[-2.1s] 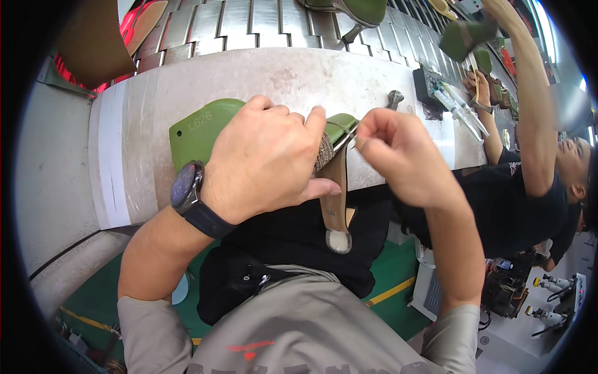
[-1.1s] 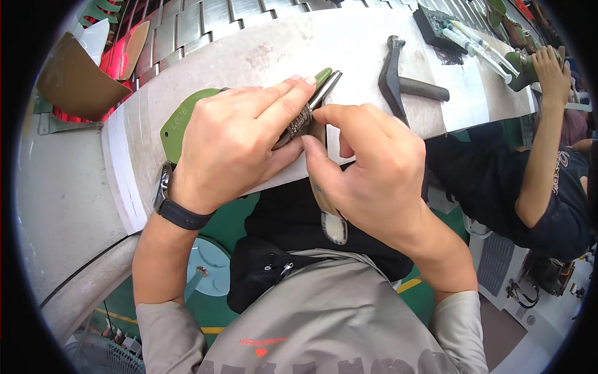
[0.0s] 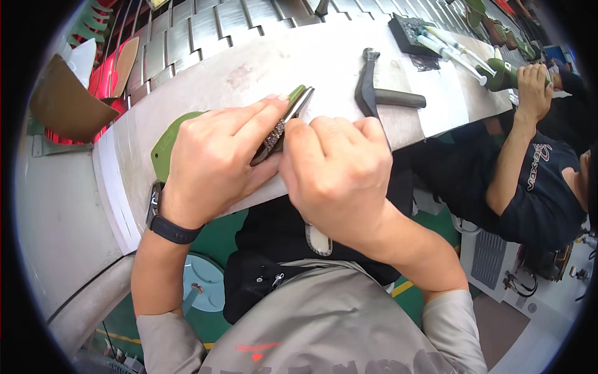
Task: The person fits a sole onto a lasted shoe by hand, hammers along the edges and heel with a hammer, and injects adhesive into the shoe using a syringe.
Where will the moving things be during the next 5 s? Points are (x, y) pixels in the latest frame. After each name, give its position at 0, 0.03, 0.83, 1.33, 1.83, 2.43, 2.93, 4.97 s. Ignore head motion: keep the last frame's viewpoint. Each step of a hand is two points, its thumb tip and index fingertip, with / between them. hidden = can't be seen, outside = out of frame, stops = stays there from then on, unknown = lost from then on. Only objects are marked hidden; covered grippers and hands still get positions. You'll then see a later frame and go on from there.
green shoe last with metallic sandal upper: (224, 140) (225, 138) (225, 144) (231, 129) (203, 147) (203, 147) (203, 147) (85, 237)
tan sole with metallic high heel: (308, 173) (308, 172) (276, 173) (260, 166) (257, 173) (257, 173) (257, 173) (147, 328)
left hand: (273, 144)/(287, 98) (271, 142)/(287, 96) (272, 138)/(271, 105) (248, 114)/(250, 89) (402, 343)/(416, 272) (348, 293)/(332, 230) (293, 271)/(271, 255) unknown
right hand: (302, 144)/(301, 133) (302, 147)/(298, 131) (327, 231)/(334, 216) (346, 242)/(358, 239) (298, 237)/(308, 228) (330, 241)/(342, 230) (314, 184)/(316, 166) (179, 290)/(216, 281)

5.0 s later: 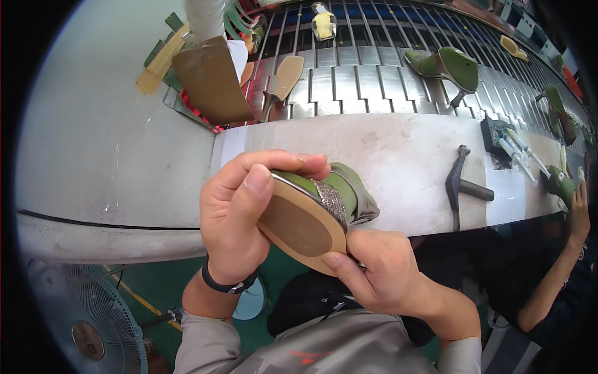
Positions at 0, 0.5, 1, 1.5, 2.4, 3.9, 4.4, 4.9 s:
green shoe last with metallic sandal upper: (338, 192) (333, 190) (320, 161) (334, 153) (357, 138) (328, 137) (358, 193) (338, 185)
tan sole with metallic high heel: (327, 257) (318, 244) (364, 185) (365, 162) (331, 161) (317, 156) (378, 171) (367, 184)
left hand: (258, 163)/(295, 156) (290, 183)/(286, 167) (328, 53)/(352, 41) (350, 44)/(371, 40) (315, 44)/(346, 35) (336, 45)/(380, 50) (307, 113)/(334, 120) (342, 89)/(368, 117)
right hand: (323, 256)/(352, 259) (312, 259)/(335, 258) (374, 178)/(360, 195) (380, 157)/(357, 180) (335, 156)/(333, 195) (350, 107)/(366, 75) (414, 231)/(407, 214) (356, 231)/(373, 183)

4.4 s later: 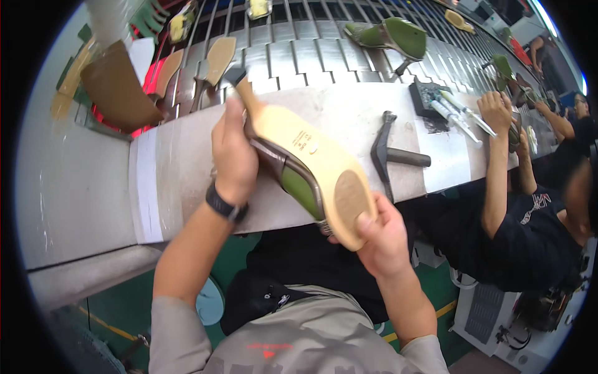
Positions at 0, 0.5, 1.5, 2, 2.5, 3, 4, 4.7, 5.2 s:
green shoe last with metallic sandal upper: (294, 180) (276, 176) (264, 186) (264, 184) (263, 195) (295, 188) (298, 196) stops
tan sole with metallic high heel: (313, 154) (309, 173) (288, 192) (284, 192) (281, 197) (330, 180) (333, 190) stops
left hand: (231, 98)/(261, 100) (269, 71)/(298, 96) (241, 89)/(312, 129) (248, 91)/(309, 132) (271, 109)/(289, 117) (309, 94)/(318, 112) (323, 110)/(318, 114) (324, 111)/(318, 114) (327, 115)/(320, 114)
right hand: (357, 210)/(347, 191) (299, 216)/(308, 163) (315, 180)/(296, 149) (311, 180)/(290, 146) (316, 131)/(316, 126) (323, 128)/(349, 144) (305, 156)/(306, 149) (310, 172)/(306, 152) (323, 206)/(319, 170)

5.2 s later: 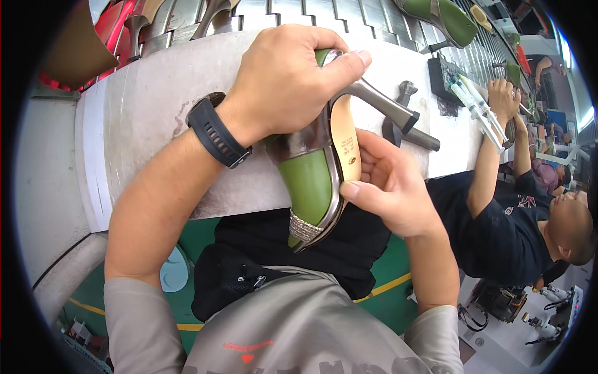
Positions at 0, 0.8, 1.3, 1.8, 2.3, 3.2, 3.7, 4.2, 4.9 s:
green shoe last with metallic sandal upper: (303, 164) (295, 133) (302, 144) (305, 151) (302, 156) (324, 127) (329, 132) (338, 136) (319, 127)
tan sole with metallic high heel: (349, 154) (316, 165) (309, 179) (309, 186) (310, 193) (333, 151) (347, 143) (359, 140) (364, 143)
dark cobbler's hammer: (400, 132) (400, 132) (400, 132) (400, 132) (400, 132) (391, 127) (406, 162) (414, 151) (430, 131)
left hand: (363, 65)/(346, 63) (279, 202)/(254, 135) (289, 209)/(281, 147) (290, 212)/(288, 160) (289, 212)/(290, 174) (335, 157)/(334, 78) (351, 146)/(353, 57) (342, 159)/(362, 58) (342, 172)/(359, 66)
right hand: (343, 178)/(332, 129) (341, 158)/(359, 90) (311, 196)/(317, 122) (315, 194)/(315, 131) (313, 197)/(317, 140) (411, 135)/(408, 109) (395, 145)/(398, 118) (414, 143)/(390, 124) (410, 139)/(402, 110)

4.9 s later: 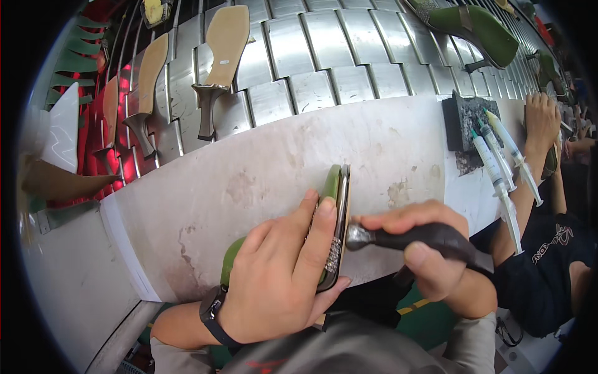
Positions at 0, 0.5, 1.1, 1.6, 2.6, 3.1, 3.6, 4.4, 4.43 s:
green shoe last with metallic sandal upper: (294, 257) (293, 256) (293, 259) (294, 268) (275, 262) (280, 266) (280, 253) (184, 364) (216, 373)
tan sole with metallic high heel: (342, 266) (344, 261) (335, 271) (322, 277) (298, 290) (299, 282) (307, 264) (235, 373) outside
dark cobbler's hammer: (425, 240) (432, 187) (421, 298) (337, 336) (331, 346) (324, 349) (425, 310) (414, 250) (415, 270)
left hand: (332, 276)/(326, 189) (333, 282)/(323, 196) (325, 269)/(319, 192) (314, 268)/(315, 200) (287, 278)/(278, 226) (280, 266)/(273, 229) (300, 262)/(271, 197) outside/(151, 326) outside
right hand: (391, 265)/(386, 228) (392, 200)/(385, 169) (359, 319)/(368, 272) (310, 324)/(320, 313) (296, 332)/(294, 320) (297, 327)/(300, 327) (374, 307)/(379, 281) (393, 232)/(384, 206) (397, 257)/(388, 228)

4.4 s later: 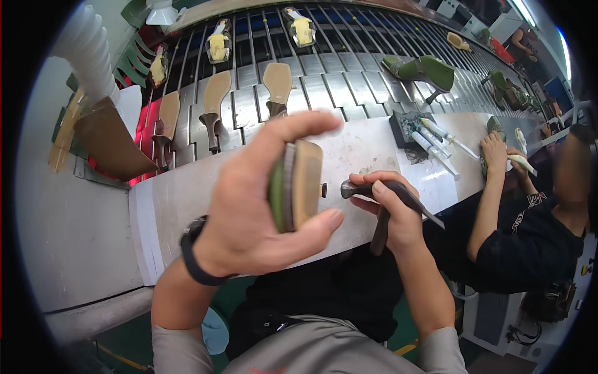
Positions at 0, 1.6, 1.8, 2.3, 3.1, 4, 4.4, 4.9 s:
green shoe last with metallic sandal upper: (278, 189) (253, 221) (253, 224) (256, 228) (254, 221) (243, 225) (245, 228) (249, 225)
tan sole with metallic high heel: (308, 187) (284, 217) (282, 218) (283, 217) (274, 212) (266, 217) (264, 219) (288, 240)
dark cobbler's hammer: (391, 193) (368, 266) (347, 320) (340, 282) (306, 175) (264, 167) (303, 191) (325, 240)
left hand: (319, 204)/(310, 120) (305, 262)/(280, 239) (301, 264)/(281, 244) (290, 269)/(287, 254) (260, 253)/(254, 210) (249, 221)/(231, 169) (253, 226)/(244, 178) (270, 230)/(279, 213)
right hand: (375, 180)/(366, 170) (344, 287)/(340, 256) (317, 320)/(318, 294) (308, 288)/(309, 261) (295, 162)/(296, 168) (250, 147)/(265, 168) (294, 165)/(291, 182) (317, 224)/(308, 220)

